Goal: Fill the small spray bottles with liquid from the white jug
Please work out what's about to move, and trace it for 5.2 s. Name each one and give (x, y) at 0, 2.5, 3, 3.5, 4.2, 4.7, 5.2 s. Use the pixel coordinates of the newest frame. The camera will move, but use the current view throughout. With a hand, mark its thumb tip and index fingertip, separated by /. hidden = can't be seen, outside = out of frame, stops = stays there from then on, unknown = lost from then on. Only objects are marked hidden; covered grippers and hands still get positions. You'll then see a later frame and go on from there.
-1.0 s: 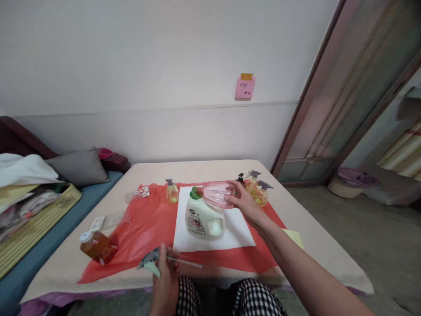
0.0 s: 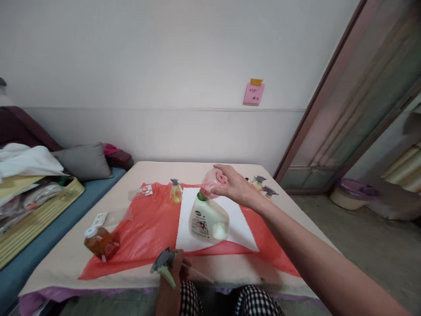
clear pink spray bottle: (214, 182) (226, 240) (225, 247) (223, 245) (214, 267) (197, 267) (170, 222)
grey spray head with mint trigger: (164, 262) hidden (180, 235) (182, 234) (178, 239) (162, 245) (151, 215)
right hand: (212, 188)/(213, 167) (256, 258)/(246, 226) (248, 279)/(249, 232) (249, 279)/(250, 235) (235, 280)/(219, 250) (219, 268)/(205, 252) (216, 261)/(209, 260)

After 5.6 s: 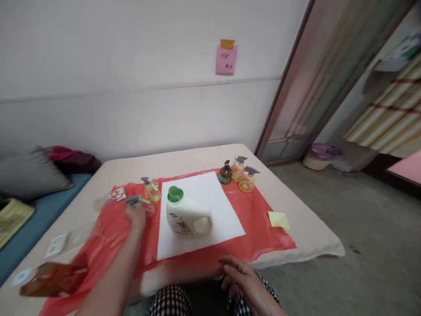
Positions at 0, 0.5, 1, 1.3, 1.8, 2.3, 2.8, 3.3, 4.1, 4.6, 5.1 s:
clear yellow spray bottle: (247, 183) (247, 183) (242, 211) (236, 245) outside outside outside (212, 271) (193, 191) (178, 180) (182, 181)
grey spray head with peach trigger: (251, 170) (251, 170) (250, 189) (249, 213) outside outside outside outside (69, 313) (66, 315) outside
left hand: (139, 198)/(137, 202) (147, 203)/(131, 200) (154, 248)/(139, 240) (210, 264)/(206, 245) outside (199, 307)/(204, 303) (184, 300)/(191, 298) (67, 277)/(100, 268) (107, 263)/(128, 258) (111, 265)/(131, 260) (110, 265)/(131, 259)
right hand: (223, 263)/(218, 260) (245, 190)/(255, 185) unknown

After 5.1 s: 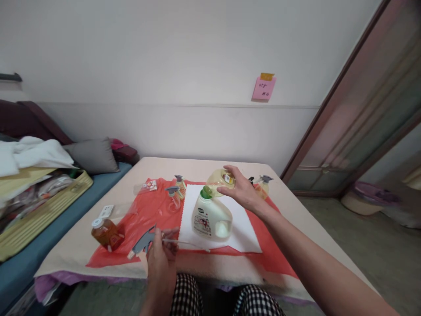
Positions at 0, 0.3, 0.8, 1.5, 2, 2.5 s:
clear yellow spray bottle: (220, 181) (228, 195) (232, 230) (228, 238) (236, 238) (220, 244)
grey spray head with peach trigger: (143, 243) (146, 242) (146, 227) (164, 228) (160, 231) (185, 230)
left hand: (161, 227)/(172, 230) (163, 224)/(173, 228) (158, 208)/(171, 211) (174, 211)/(186, 214) (171, 212)/(182, 214) (198, 218)/(211, 217)
right hand: (217, 186)/(222, 167) (233, 199)/(236, 185) (258, 236)/(247, 219) (259, 249)/(248, 226) (267, 250)/(255, 229) (245, 271)/(245, 231)

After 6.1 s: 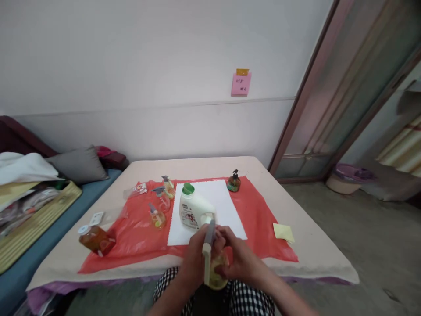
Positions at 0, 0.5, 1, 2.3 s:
clear yellow spray bottle: (217, 270) (201, 290) (203, 265) (206, 183)
grey spray head with pale green trigger: (209, 239) (163, 249) (164, 235) (123, 230)
left hand: (222, 236)/(223, 230) (186, 238)/(189, 247) (183, 225)/(185, 231) (134, 214)/(147, 211)
right hand: (217, 269)/(212, 232) (218, 286)/(196, 267) (219, 261)/(197, 259) (207, 189)/(213, 169)

